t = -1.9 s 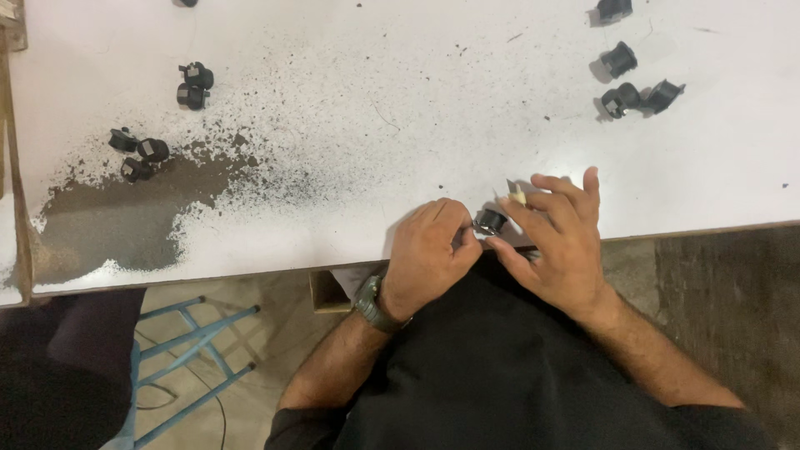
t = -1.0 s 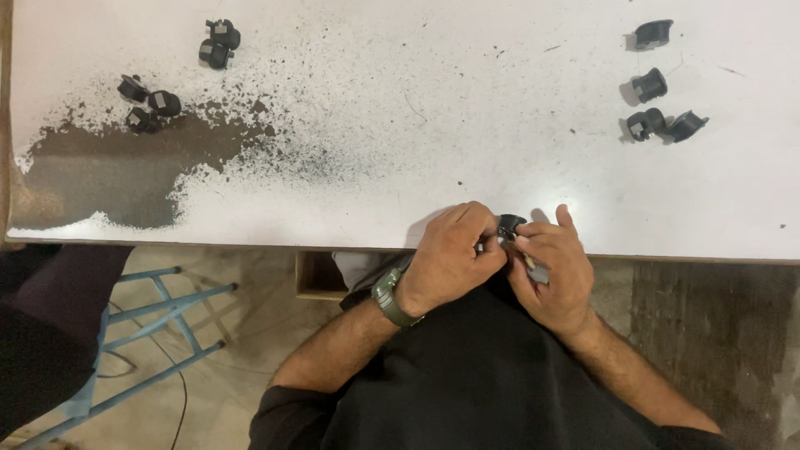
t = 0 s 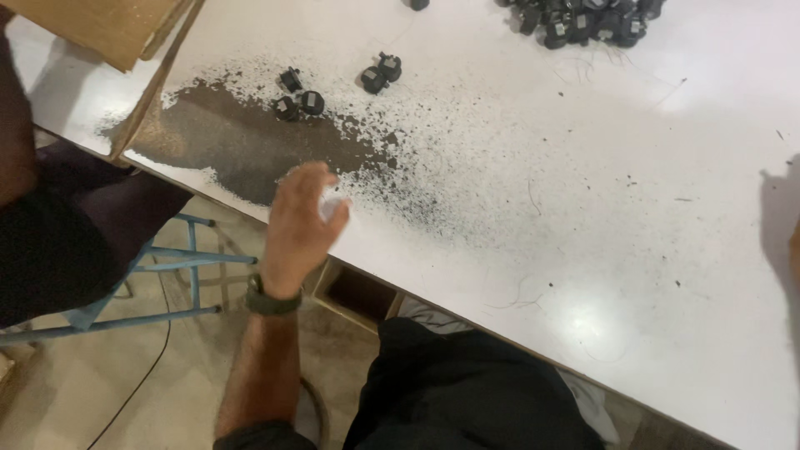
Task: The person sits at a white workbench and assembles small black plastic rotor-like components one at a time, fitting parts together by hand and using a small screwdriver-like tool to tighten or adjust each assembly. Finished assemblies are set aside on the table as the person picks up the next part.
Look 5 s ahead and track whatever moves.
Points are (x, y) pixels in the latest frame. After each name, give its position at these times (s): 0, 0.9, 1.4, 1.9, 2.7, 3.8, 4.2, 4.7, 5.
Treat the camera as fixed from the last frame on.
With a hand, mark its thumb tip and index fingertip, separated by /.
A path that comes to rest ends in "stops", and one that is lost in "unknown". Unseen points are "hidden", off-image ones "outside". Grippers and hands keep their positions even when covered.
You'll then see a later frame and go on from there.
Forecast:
small blade tool with yellowish taped handle: (629, 337) (651, 339) (640, 338) (570, 311) (606, 323) (563, 368) (558, 367) (551, 363) (549, 365)
black plastic rotor component: (288, 109) (444, 210) (527, 265) (532, 324) (559, 330) (556, 329) (554, 329) (545, 327) (544, 325)
black plastic rotor component: (372, 80) (599, 262) (629, 267) stops
left hand: (348, 197)/(332, 172) (592, 304)/(612, 267) (534, 285)/(518, 252) (517, 320)/(546, 321) (524, 358)/(523, 339) (547, 339)/(551, 339) (538, 336)/(543, 337) (529, 333)/(538, 333) (521, 336)/(527, 336)
right hand: (752, 217)/(760, 204) (644, 348)/(641, 337) (635, 351)/(655, 344) (533, 349)/(552, 313) (547, 355)/(588, 332) (550, 360)/(565, 359) (544, 360)/(560, 358) (537, 356)/(553, 357) (534, 356)/(551, 355)

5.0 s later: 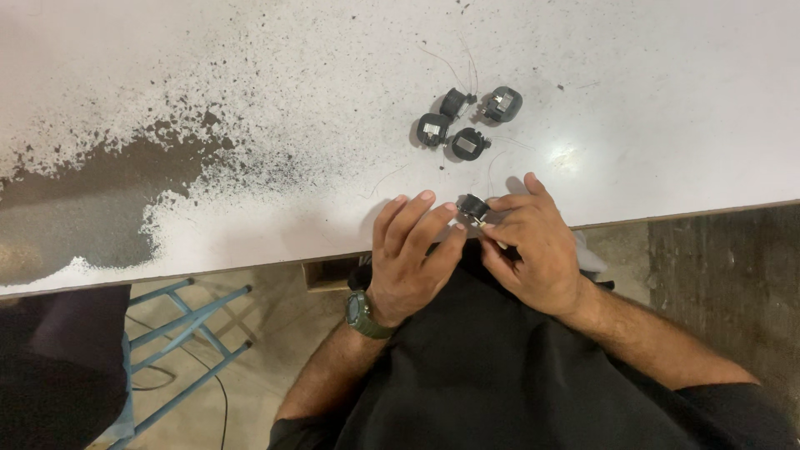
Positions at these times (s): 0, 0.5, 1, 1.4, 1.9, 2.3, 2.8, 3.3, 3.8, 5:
small blade tool with yellowish taped handle: (496, 240) (494, 242) (488, 235) (493, 225) (504, 185) (508, 188) (510, 192) (507, 194) (512, 193) (563, 208)
black plastic rotor component: (472, 207) (473, 210) (476, 210) (477, 207) (480, 209) (483, 211) (485, 213) (480, 215) (484, 213) (532, 167)
left hand: (459, 230)/(459, 228) (462, 224)/(458, 221) (463, 228)/(462, 225) (457, 230)/(454, 216) (467, 223)/(469, 211) (466, 225)/(466, 206) (472, 227)/(471, 219) (463, 232)/(468, 222) (459, 220)/(456, 211) (489, 242)/(484, 233)
right hand: (483, 239)/(491, 231) (483, 242)/(490, 234) (484, 237)/(489, 239) (498, 232)/(493, 234) (482, 227)/(494, 197) (484, 228)/(497, 204) (485, 230)/(499, 205) (483, 233)/(498, 209) (486, 229)/(501, 209) (562, 184)/(565, 178)

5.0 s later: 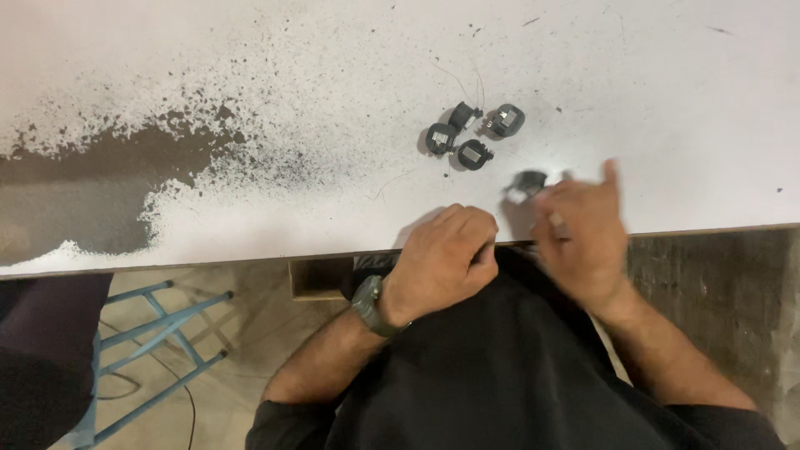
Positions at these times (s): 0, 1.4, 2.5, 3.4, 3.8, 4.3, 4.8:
small blade tool with yellowish taped handle: (556, 222) (495, 180) (506, 249) (494, 245) (496, 246) (500, 192) (498, 199)
black plastic rotor component: (439, 138) (477, 200) (483, 216) (482, 213) (480, 214) (485, 213) (486, 222)
left hand: (486, 250)/(481, 242) (449, 248)/(469, 227) (469, 235)/(468, 227) (468, 232)/(467, 223) (461, 232)/(462, 225) (471, 218)/(470, 203) (469, 227)/(468, 216)
right hand: (555, 200)/(559, 194) (482, 222)/(490, 191) (497, 243)/(500, 236) (488, 246)/(495, 246) (486, 239)/(487, 238) (482, 231)/(491, 200) (483, 238)/(492, 213)

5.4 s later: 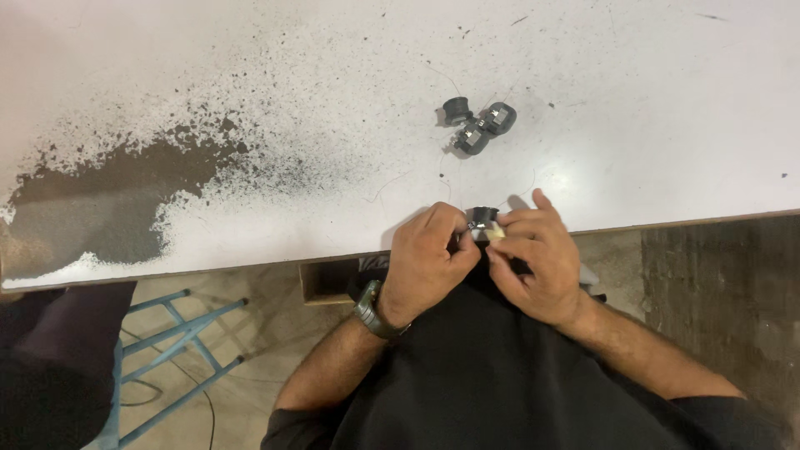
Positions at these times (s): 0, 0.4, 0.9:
small blade tool with yellowish taped handle: (495, 233) (498, 241) (616, 172)
black plastic rotor component: (482, 219) (484, 220) (604, 134)
left hand: (466, 234)/(458, 228) (467, 237)/(459, 231) (418, 173)/(405, 157)
right hand: (492, 246)/(500, 238) (493, 246)/(498, 239) (604, 181)/(609, 173)

